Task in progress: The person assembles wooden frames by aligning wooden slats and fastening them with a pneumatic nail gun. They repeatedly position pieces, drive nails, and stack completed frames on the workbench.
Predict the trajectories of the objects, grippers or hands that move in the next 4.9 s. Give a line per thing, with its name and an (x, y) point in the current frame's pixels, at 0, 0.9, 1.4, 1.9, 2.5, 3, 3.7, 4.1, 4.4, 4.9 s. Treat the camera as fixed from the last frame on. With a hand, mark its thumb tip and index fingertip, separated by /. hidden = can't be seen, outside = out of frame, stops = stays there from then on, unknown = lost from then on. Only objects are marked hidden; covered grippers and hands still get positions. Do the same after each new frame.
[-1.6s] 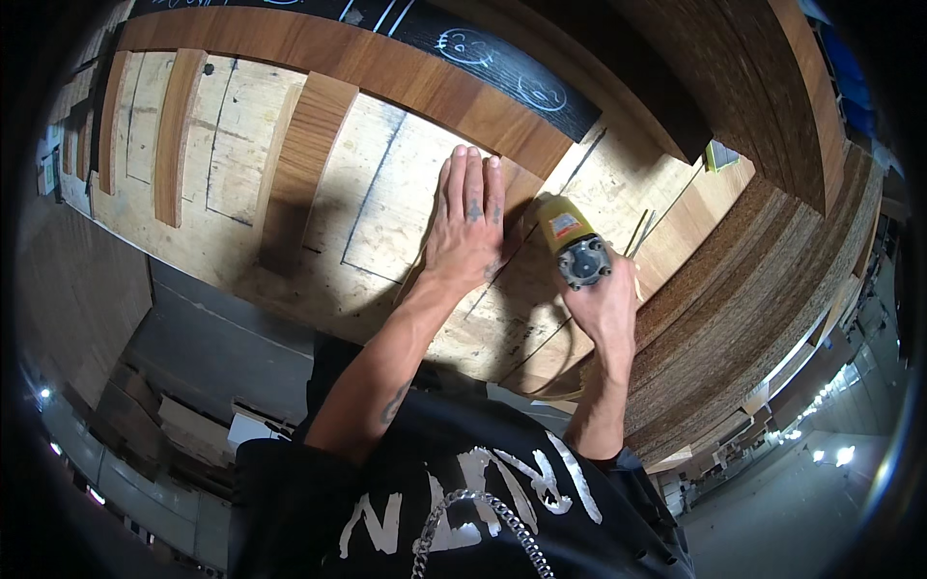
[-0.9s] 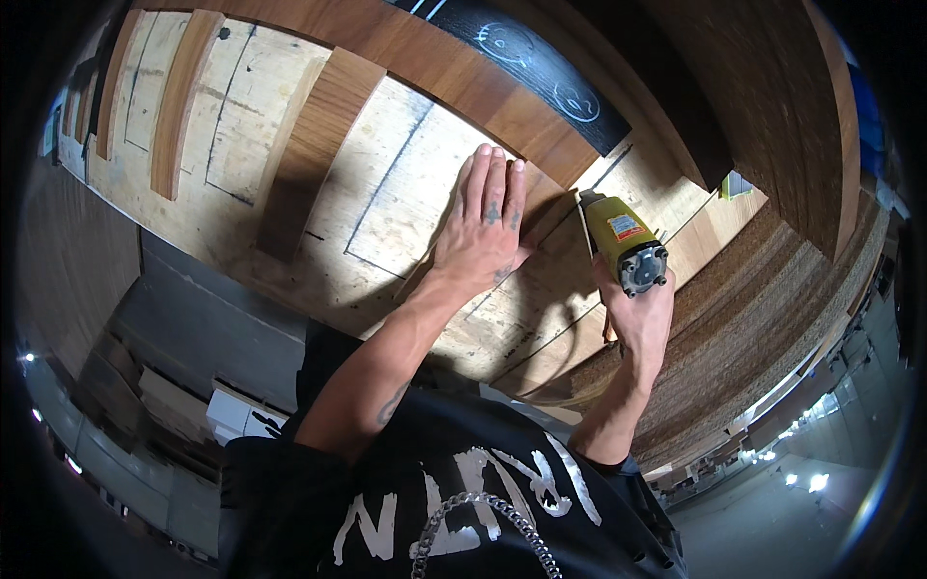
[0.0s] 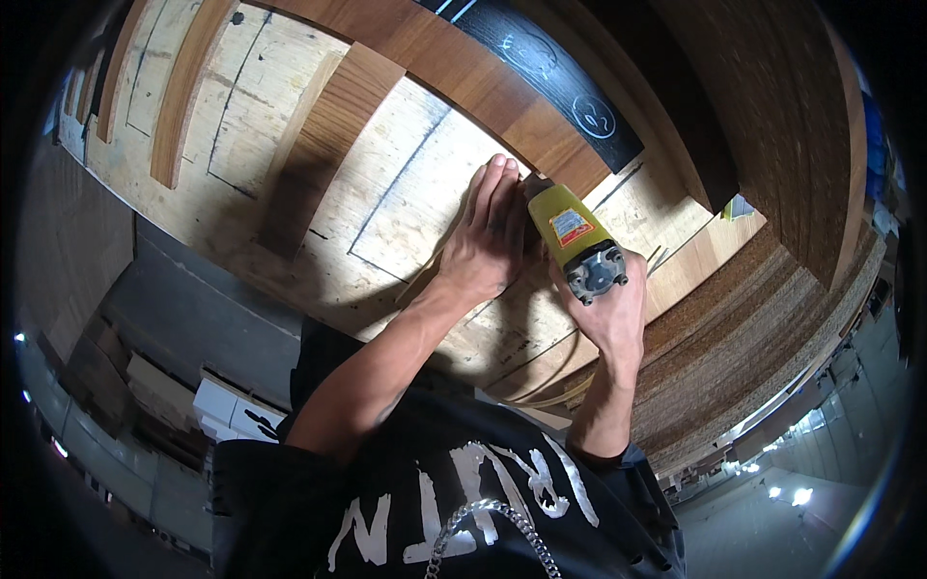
yellow-green pneumatic nail gun: (574, 237) (606, 256) (605, 254) (599, 237) (607, 269) (572, 276) (572, 311) (485, 178) (458, 130) (469, 134)
left hand: (526, 228)/(519, 183) (512, 234)/(518, 183) (514, 231)/(520, 183) (525, 227)/(527, 178) (527, 221)/(526, 163) (542, 192)/(574, 161) (389, 133)/(350, 65) (378, 156)/(355, 94) (365, 159)/(353, 96) (361, 156)/(356, 98)
right hand: (561, 267)/(568, 243) (590, 287)/(603, 263) (589, 281)/(603, 264) (577, 265)/(590, 246) (581, 288)/(586, 281) (554, 294)/(558, 290) (543, 309)/(552, 308) (434, 189)/(470, 193) (416, 147)/(458, 151) (423, 154)/(462, 151)

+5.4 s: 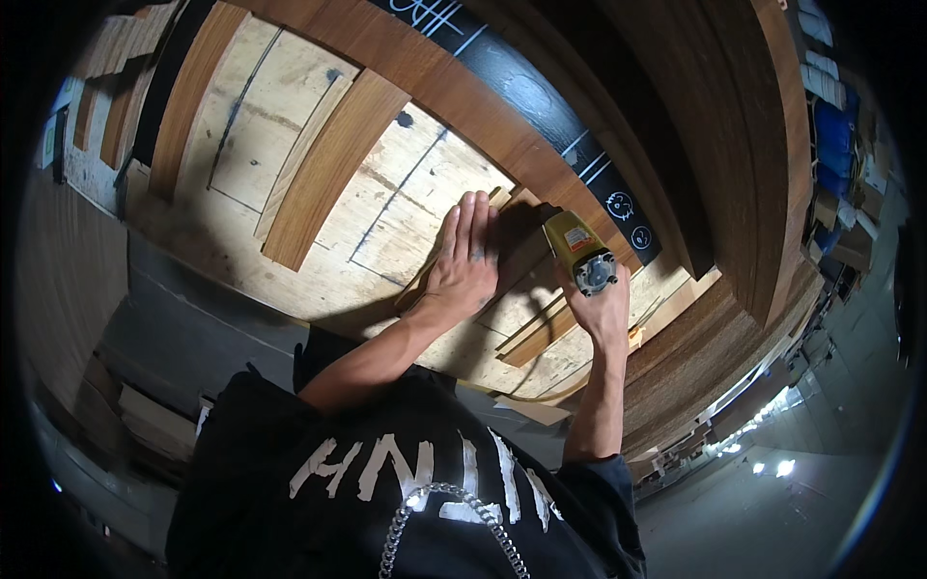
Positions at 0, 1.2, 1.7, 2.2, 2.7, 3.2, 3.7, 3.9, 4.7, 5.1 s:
yellow-green pneumatic nail gun: (579, 252) (567, 282) (479, 155) (476, 144) (481, 138) (465, 118) (437, 107) (439, 107) (388, 251) (392, 328)
left hand: (488, 254)/(486, 208) (470, 200)/(444, 140) (391, 150)/(357, 91) unknown
right hand: (556, 266)/(573, 261) (544, 298)/(555, 285) (449, 204)/(488, 156) (448, 178)/(475, 144) (439, 178)/(483, 149) (439, 153)/(468, 138) (422, 143)/(444, 136) (422, 142)/(448, 141) (352, 256)/(380, 254) (356, 343)/(372, 317)

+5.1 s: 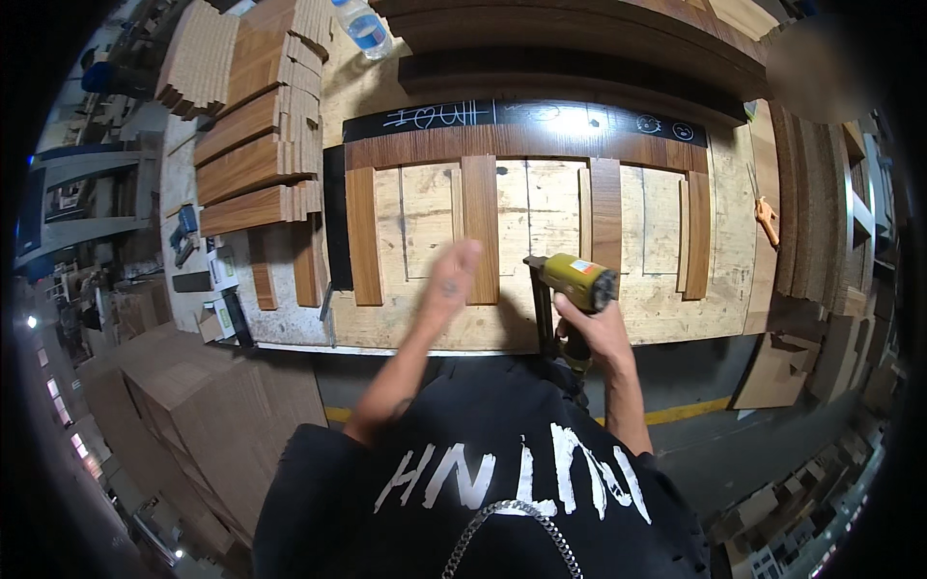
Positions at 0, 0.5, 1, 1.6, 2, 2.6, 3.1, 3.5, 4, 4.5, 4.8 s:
yellow-green pneumatic nail gun: (575, 282) (682, 304) (695, 308) (410, 356) (302, 391) (396, 480) (547, 554) (608, 495) (610, 455) (486, 515) (431, 537)
strip of metal nails: hidden hidden hidden hidden hidden hidden hidden hidden (335, 331) (298, 528) hidden
left hand: (476, 251)/(469, 249) (606, 267)/(635, 302) (603, 298)/(631, 312) (310, 353)/(378, 355) (316, 415)/(265, 321) (363, 419)/(323, 377) (331, 403)/(343, 390) (357, 312)/(356, 297) (330, 325)/(321, 291) (316, 524)/(285, 543) (332, 521)/(328, 522)
right hand: (555, 299)/(560, 291) (691, 337)/(655, 297) (716, 348)/(652, 288) (441, 413)/(419, 317) (281, 430)/(312, 344) (371, 531)/(384, 431) outside/(599, 559) (629, 566)/(634, 532) (622, 521)/(641, 479) (525, 563)/(452, 497) (514, 552)/(462, 468)

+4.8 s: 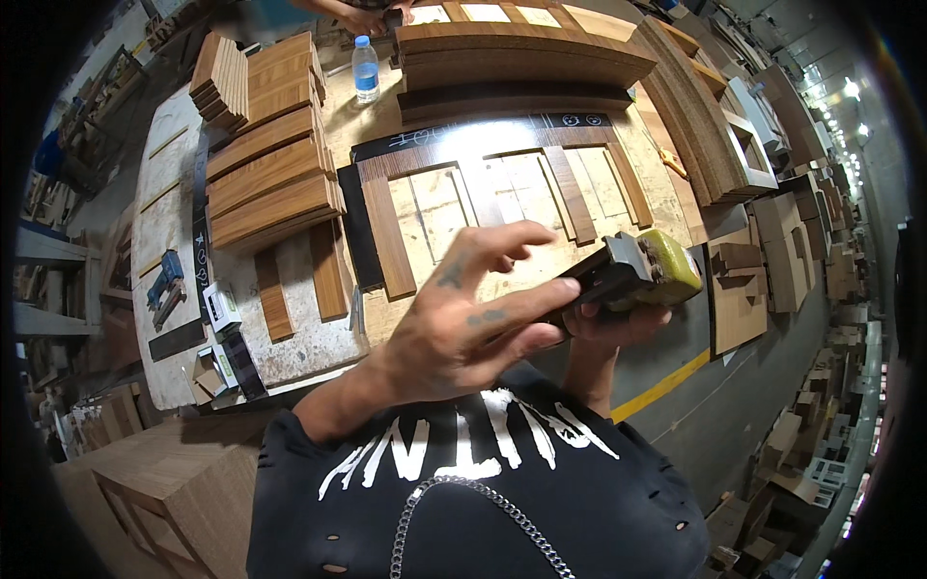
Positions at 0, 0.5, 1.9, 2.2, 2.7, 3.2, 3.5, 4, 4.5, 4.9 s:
yellow-green pneumatic nail gun: (634, 274) (629, 262) (537, 189) (517, 180) (529, 170) (527, 173) (535, 169) (523, 195) (442, 177) (446, 173)
left hand: (545, 333)/(563, 284) (343, 239)/(409, 217) (497, 202)/(453, 189) (509, 204)/(464, 194) (512, 203)/(466, 190) (514, 204)/(467, 193) (507, 198)/(461, 187) (408, 222)/(370, 204) (421, 228)/(387, 217) (427, 232)/(388, 215)
right hand: (678, 322)/(606, 247) (695, 315)/(663, 234) (539, 180)/(533, 175) (512, 169)/(503, 161) (513, 168)/(504, 158) (513, 169)/(505, 160) (527, 170)/(517, 158) (504, 193)/(502, 184) (426, 184)/(420, 173) (427, 182)/(422, 172)

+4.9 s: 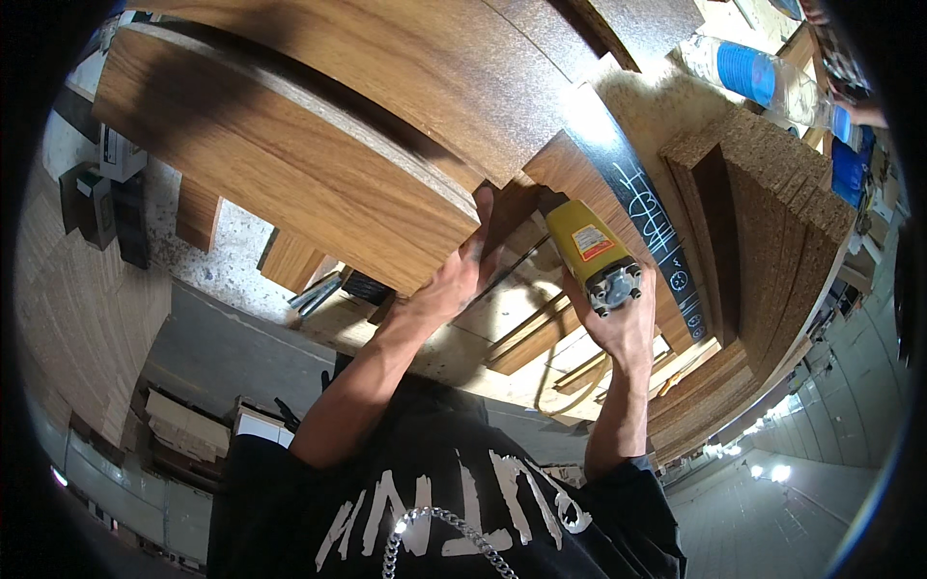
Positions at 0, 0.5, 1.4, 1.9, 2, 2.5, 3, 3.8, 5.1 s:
yellow-green pneumatic nail gun: (591, 253) (593, 248) (577, 377) (608, 415) (620, 402) (642, 395) stops
long brown wooden slat: (724, 239) (724, 239) (724, 239) (724, 239) (724, 239) (724, 239) (702, 220) (497, 349) (522, 368)
left hand: (489, 257)/(481, 195) (487, 257)/(487, 199) (494, 236)/(484, 175) (430, 232)/(409, 190) (409, 272)/(392, 240) (377, 354)/(359, 338) (326, 382)/(307, 375) (430, 330)/(407, 324) (554, 389)/(581, 380)
right hand: (565, 289)/(581, 256) (563, 288)/(585, 245) (555, 382)/(569, 363) (593, 405)/(589, 408) (610, 394)/(612, 396) (698, 331)/(711, 327) (720, 285)/(718, 284) (542, 388)/(568, 383) (567, 387)/(605, 387)

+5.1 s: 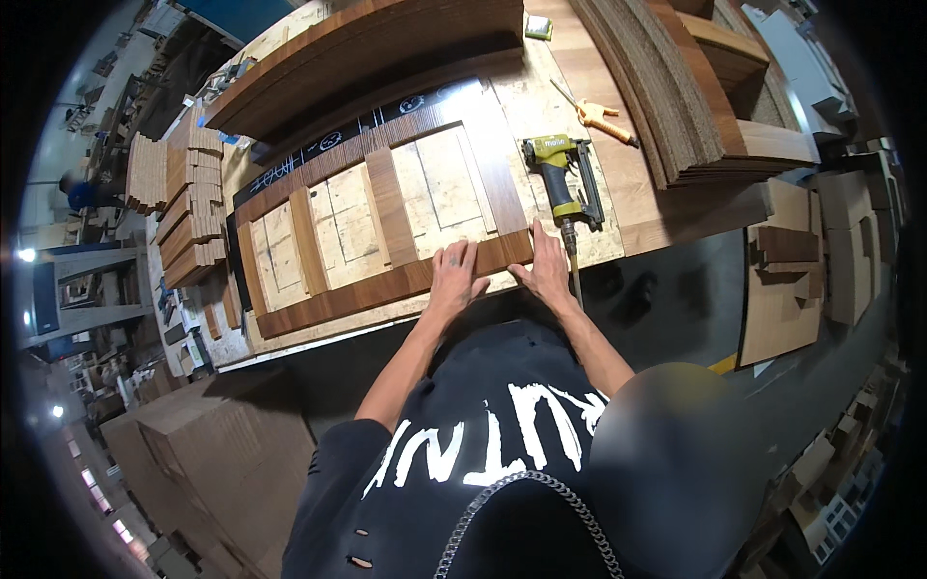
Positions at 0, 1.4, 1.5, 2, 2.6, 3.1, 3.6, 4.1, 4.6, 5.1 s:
yellow-green pneumatic nail gun: (561, 174) (561, 174) (561, 174) (561, 174) (561, 174) (559, 157) (580, 211) (565, 225) (559, 229) (547, 228)
left hand: (485, 281)/(474, 243) (501, 272)/(499, 234) (501, 272)/(500, 233) (517, 269)/(508, 231) (521, 271)/(510, 234) (523, 268)/(510, 233) (529, 268)/(515, 230) (529, 266)/(515, 229) (529, 265)/(513, 227) (522, 269)/(505, 229)
right hand: (512, 268)/(539, 220) (540, 256)/(538, 221) (540, 255)/(539, 222) (542, 255)/(542, 221) (546, 255)/(541, 230) (552, 191)/(576, 160) (579, 236)/(581, 223) (573, 240)/(575, 229) (573, 240)/(567, 227) (562, 241)/(558, 230)

